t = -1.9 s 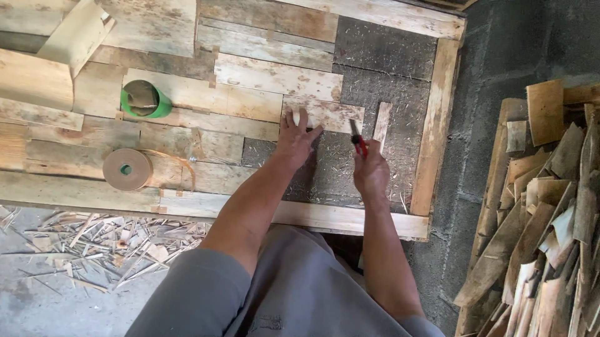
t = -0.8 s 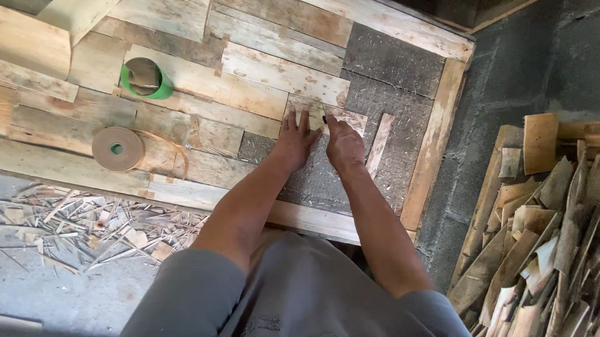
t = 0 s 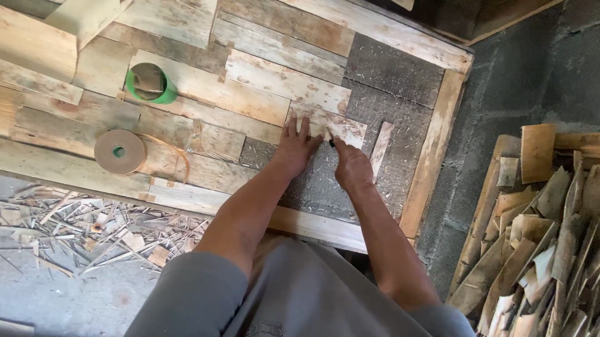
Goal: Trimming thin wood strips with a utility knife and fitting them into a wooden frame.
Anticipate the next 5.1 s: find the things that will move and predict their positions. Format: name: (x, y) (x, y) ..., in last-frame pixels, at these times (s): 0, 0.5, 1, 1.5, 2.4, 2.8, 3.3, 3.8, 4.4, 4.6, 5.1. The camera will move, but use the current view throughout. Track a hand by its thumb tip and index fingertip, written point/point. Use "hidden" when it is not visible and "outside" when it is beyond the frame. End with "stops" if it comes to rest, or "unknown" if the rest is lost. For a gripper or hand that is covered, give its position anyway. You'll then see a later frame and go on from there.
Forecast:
red utility knife: (333, 143) (337, 146) (329, 131) (327, 130) (330, 139) (335, 146) (349, 164) (345, 181) stops
left hand: (310, 150)/(323, 133) (304, 152)/(322, 134) (308, 150)/(323, 134) (303, 154)/(322, 134) (309, 149)/(321, 134) (309, 150)/(324, 134) (314, 155)/(323, 132) (315, 157)/(325, 130) (317, 161)/(318, 126) (321, 158)/(317, 125) (321, 165)/(315, 124)
right hand: (345, 162)/(337, 139) (347, 158)/(341, 140) (335, 145)/(335, 123) (336, 146)/(332, 125) (342, 152)/(331, 134) (344, 161)/(339, 140) (352, 176)/(351, 164) (355, 174)/(365, 154) (348, 160)/(361, 141) stops

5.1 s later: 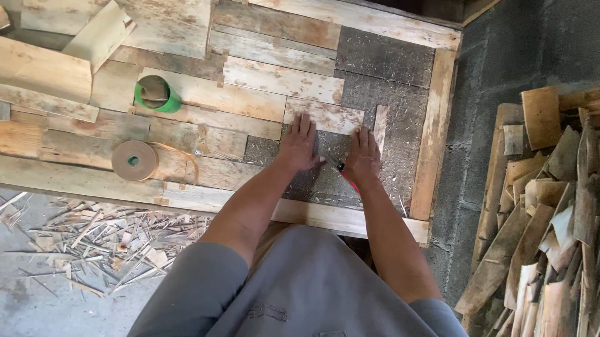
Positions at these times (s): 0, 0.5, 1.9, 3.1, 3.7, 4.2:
left hand: (320, 159)/(311, 121) (312, 160)/(306, 123) (296, 147)/(285, 119) (211, 194)/(208, 197) (188, 140)/(180, 136) (197, 138)/(197, 134)
right hand: (348, 154)/(357, 129) (348, 156)/(361, 130) (353, 157)/(357, 132) (351, 187)/(363, 173) (316, 180)/(324, 165) (259, 188)/(263, 172)

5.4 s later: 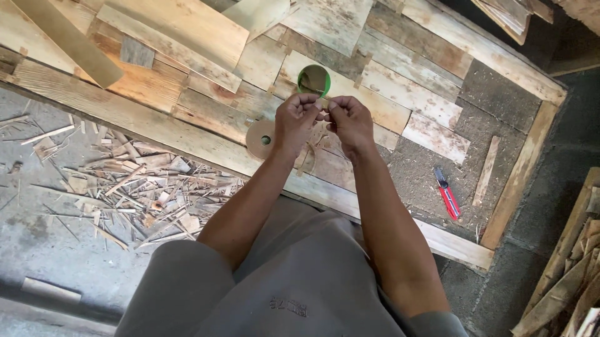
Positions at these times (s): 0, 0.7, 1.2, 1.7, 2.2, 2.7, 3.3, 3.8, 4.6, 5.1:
small piece of brown paper tape: (322, 103) (315, 99) (326, 87) (315, 84) (318, 89) (316, 85) (306, 85) (316, 96) (418, 147) (432, 143)
left hand: (318, 103)/(318, 98) (311, 94)/(313, 86) (288, 83)/(290, 83) (312, 81)/(291, 73) (311, 81)/(295, 78) (309, 81)/(306, 85) (303, 83)/(290, 72) (308, 97)/(308, 99) (397, 149)/(398, 144) (407, 159)/(417, 143)
right hand: (331, 103)/(331, 105) (324, 99)/(322, 100) (332, 89)/(333, 90) (321, 85)/(326, 81) (326, 89)/(337, 83) (324, 86)/(334, 78) (319, 108)/(316, 78) (321, 101)/(324, 97) (423, 147)/(420, 148) (437, 142)/(436, 143)

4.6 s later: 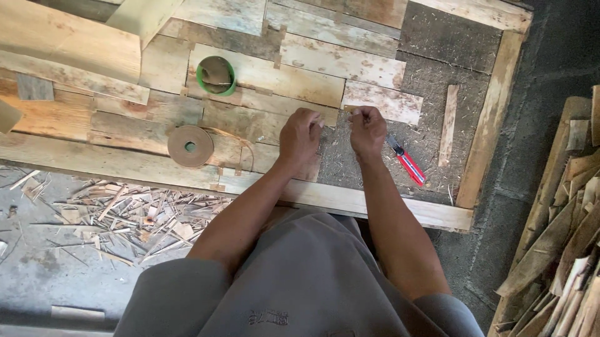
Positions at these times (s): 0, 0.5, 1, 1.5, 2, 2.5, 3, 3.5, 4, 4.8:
small piece of brown paper tape: (352, 111) (372, 102) (371, 101) (358, 89) (348, 83) (348, 82) (347, 81) (346, 82) (343, 80) (346, 84)
left hand: (314, 120)/(315, 115) (344, 127)/(353, 106) (346, 122)/(351, 103) (347, 126)/(349, 105) (356, 132)/(350, 98) (356, 128)/(350, 98) (355, 131)/(350, 101) (352, 134)/(348, 100) stops
right hand: (356, 109)/(355, 111) (376, 99)/(377, 101) (375, 102)/(375, 102) (363, 85)/(364, 85) (350, 77)/(352, 77) (350, 75)/(352, 78) (347, 76)/(353, 77) (347, 76)/(354, 73) (342, 75)/(354, 76) (341, 86)/(358, 73)

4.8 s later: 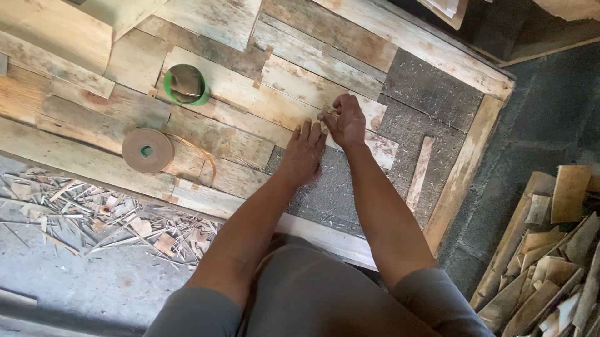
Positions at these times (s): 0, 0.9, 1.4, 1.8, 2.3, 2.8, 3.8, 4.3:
small piece of brown paper tape: (323, 115) (313, 106) stops
left hand: (317, 167)/(323, 128) (322, 165)/(324, 131) (321, 156)/(316, 132) (210, 236)/(207, 233) outside unknown
right hand: (317, 116)/(336, 107) (342, 104)/(339, 107) (339, 187)/(339, 186) (279, 259)/(287, 257) (248, 249)/(253, 244) (249, 272)/(253, 267) (223, 280)/(227, 277) (193, 275)/(196, 270)

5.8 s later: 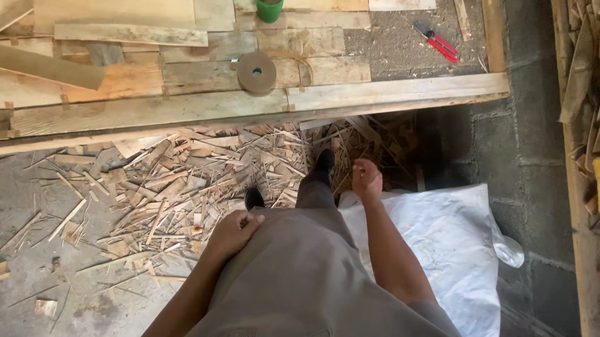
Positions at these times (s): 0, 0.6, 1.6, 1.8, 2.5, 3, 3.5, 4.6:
red utility knife: (438, 43) (438, 43) (438, 43) (438, 43) (438, 43) (431, 64) (457, 49) (427, 49)
left hand: (261, 216)/(253, 225) (347, 143)/(334, 136) (351, 82)/(336, 53) (350, 83)/(335, 54) (346, 86)/(334, 55) (346, 83)/(334, 58) (359, 101)/(351, 78) (243, 112)/(245, 115)
right hand: (356, 168)/(357, 164) (381, 67)/(380, 51) (366, 60)/(367, 57) (364, 60)/(365, 58) (377, 66)/(376, 62) (427, 74)/(429, 63) (450, 57)/(463, 51) (424, 59)/(435, 52)

